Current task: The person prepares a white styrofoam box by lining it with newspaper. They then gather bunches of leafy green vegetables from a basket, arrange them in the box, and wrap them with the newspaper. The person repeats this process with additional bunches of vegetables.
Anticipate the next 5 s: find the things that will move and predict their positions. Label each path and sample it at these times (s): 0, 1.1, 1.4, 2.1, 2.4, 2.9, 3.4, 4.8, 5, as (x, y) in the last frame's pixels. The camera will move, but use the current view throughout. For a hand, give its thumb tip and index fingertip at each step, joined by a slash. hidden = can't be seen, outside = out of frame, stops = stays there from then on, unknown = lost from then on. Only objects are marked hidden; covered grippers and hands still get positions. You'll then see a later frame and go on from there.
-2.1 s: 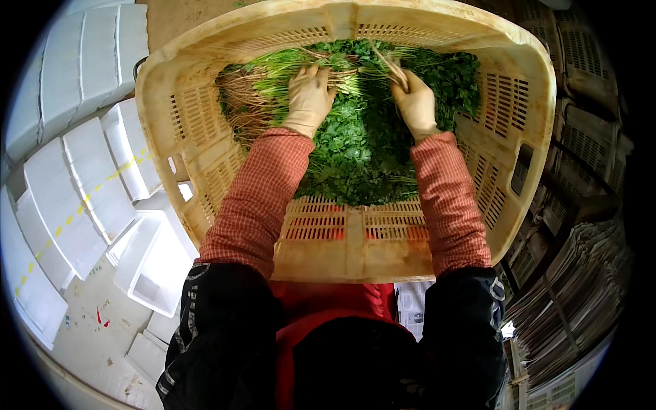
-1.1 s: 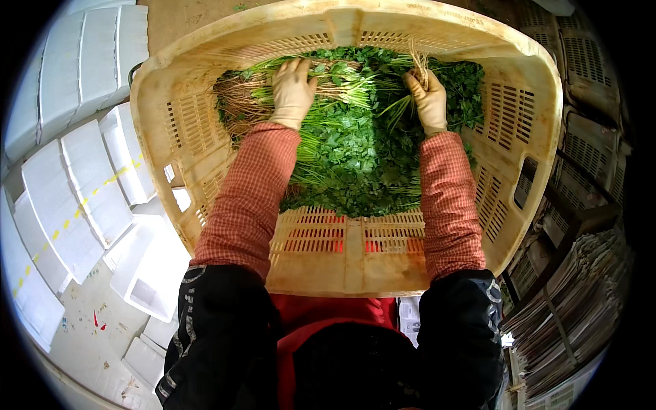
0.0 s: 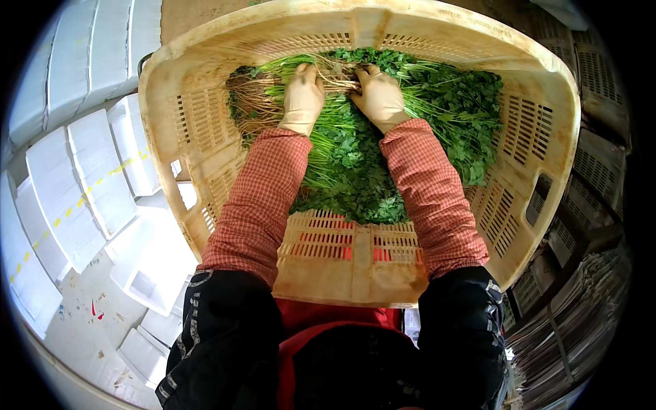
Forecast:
left hand: (326, 81)/(320, 68) (373, 80)/(361, 72) (371, 71)/(364, 68) (495, 163)/(513, 135) (377, 75)/(377, 65) (305, 60)/(302, 57) (346, 92)/(340, 76) (317, 61)/(306, 44) (326, 71)/(317, 55)
right hand: (356, 96)/(359, 71) (357, 107)/(360, 93) (355, 105)/(359, 90) (353, 100)/(356, 82) (355, 78)/(360, 73) (354, 103)/(357, 89) (378, 81)/(380, 66) (392, 96)/(394, 82) (408, 92)/(407, 78)

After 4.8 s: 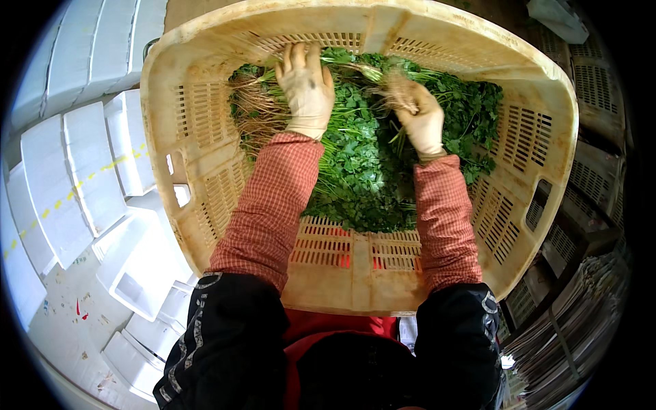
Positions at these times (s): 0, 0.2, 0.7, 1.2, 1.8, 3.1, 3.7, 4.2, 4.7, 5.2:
bunch of cilantro with roots: (428, 121) (429, 124) (430, 122) (453, 126) (453, 128) (432, 125) (425, 101) (449, 120) (456, 126) (501, 160)
left hand: (324, 63)/(315, 45) (335, 72)/(328, 55) (395, 76)/(399, 75) (426, 111)/(416, 80) (365, 80)/(356, 68) (351, 76)/(347, 72) (371, 80)/(372, 73) (360, 74)/(354, 65) (422, 66)/(421, 70) (494, 81)/(484, 68)
right hand: (397, 102)/(399, 89) (412, 99)/(412, 86) (412, 101)/(421, 81) (445, 105)/(456, 86) (441, 95)/(445, 84) (413, 104)/(414, 91) (381, 89)/(376, 75) (444, 93)/(445, 78) (449, 99)/(451, 82) (529, 132)/(532, 105)

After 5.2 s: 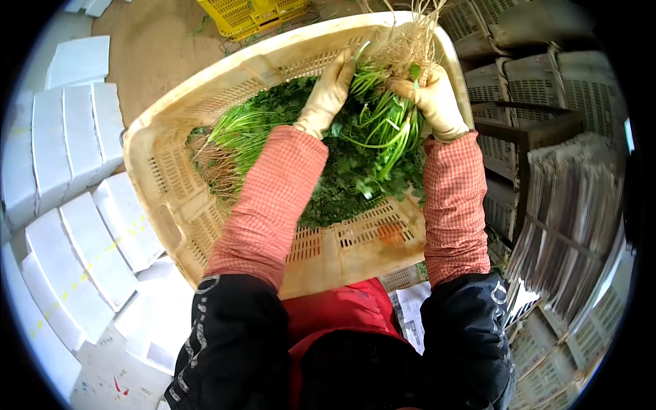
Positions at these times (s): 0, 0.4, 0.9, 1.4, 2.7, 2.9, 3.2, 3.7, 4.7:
bunch of cilantro with roots: (390, 123) (456, 227) (487, 349) (515, 338) (483, 285) (479, 280) (483, 286) (510, 320) (505, 302)
newspaper sheet: hidden hidden (550, 285) (550, 285) hidden hidden (576, 126) (609, 172) (609, 172)
left hand: (354, 64)/(352, 57) (439, 203)/(435, 128) (469, 356)/(499, 315) (524, 331)/(530, 311) unknown
right hand: (388, 87)/(385, 63) (519, 206)/(489, 177) (508, 344)/(518, 317) (541, 329)/(543, 317) (511, 289)/(510, 279) (510, 286)/(510, 276) (512, 290)/(512, 279) (533, 306)/(532, 295) (520, 293)/(519, 288)

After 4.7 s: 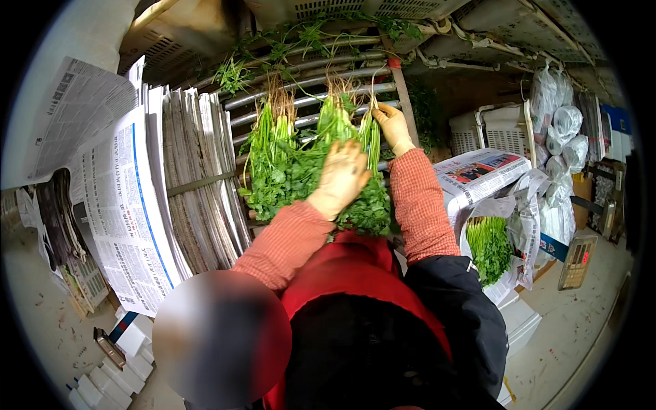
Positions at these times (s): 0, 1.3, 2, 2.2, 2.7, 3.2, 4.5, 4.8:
bunch of cilantro with roots: (354, 169) (366, 170) (353, 175) (343, 171) (343, 173) (349, 167) (339, 164) (340, 160)
left hand: (366, 171)/(362, 155) (360, 127)/(355, 127) (332, 151)/(320, 126) (332, 148)/(319, 125) (325, 125)/(318, 126) (329, 126)/(311, 120) (330, 128)/(307, 117) (330, 127)/(315, 114)
right hand: (372, 110)/(371, 104) (371, 112)/(367, 108) (345, 120)/(344, 122) (325, 125)/(330, 119) (360, 134)/(356, 132) (348, 100)/(349, 104) (345, 113)/(342, 109) (349, 111)/(345, 107)

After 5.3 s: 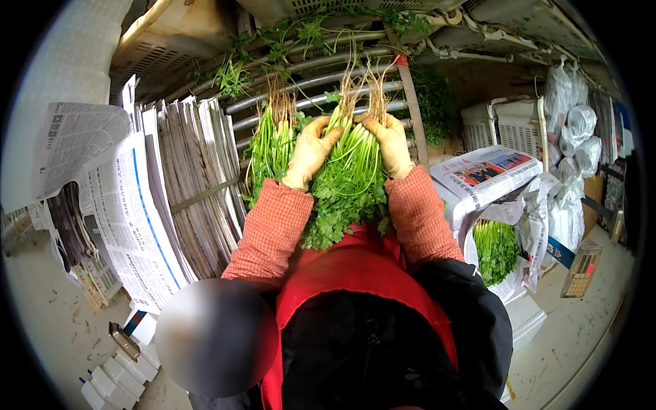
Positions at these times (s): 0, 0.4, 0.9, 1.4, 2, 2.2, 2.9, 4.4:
left hand: (342, 128)/(331, 118) (348, 136)/(342, 127) (324, 126)/(326, 123) (329, 133)/(329, 121) (334, 133)/(330, 124) (325, 131)/(322, 122) (339, 138)/(343, 136) (349, 130)/(345, 120)
right hand: (364, 119)/(359, 117) (355, 124)/(350, 117) (363, 128)/(357, 120) (355, 126)/(350, 121) (344, 124)/(341, 120) (357, 121)/(354, 121) (358, 128)/(350, 127) (355, 123)/(347, 124)

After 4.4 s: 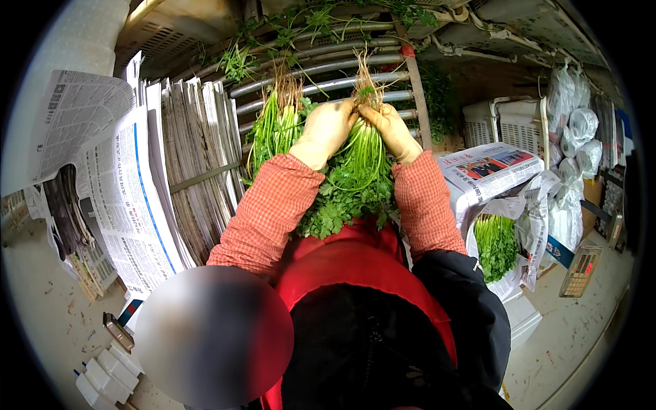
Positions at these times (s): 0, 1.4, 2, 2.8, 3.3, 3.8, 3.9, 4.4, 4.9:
bunch of cilantro with roots: (359, 164) (432, 133) (481, 116) (516, 107) (485, 89) (482, 97) (462, 106) (444, 130) (429, 146)
left hand: (354, 117)/(350, 107) (308, 125)/(306, 125) (335, 118)/(331, 112) (381, 104)/(382, 93) (428, 137)/(436, 121) (407, 122)/(394, 79) (426, 138)/(410, 71) (440, 185)/(443, 107) (454, 130)/(454, 110)
right hand: (361, 109)/(353, 111) (504, 112)/(507, 99) (530, 108)/(530, 102) (545, 110)/(556, 101) (539, 98)/(542, 87) (500, 110)/(507, 102) (475, 126)/(488, 114) (440, 167)/(447, 147) (405, 185)/(399, 173)

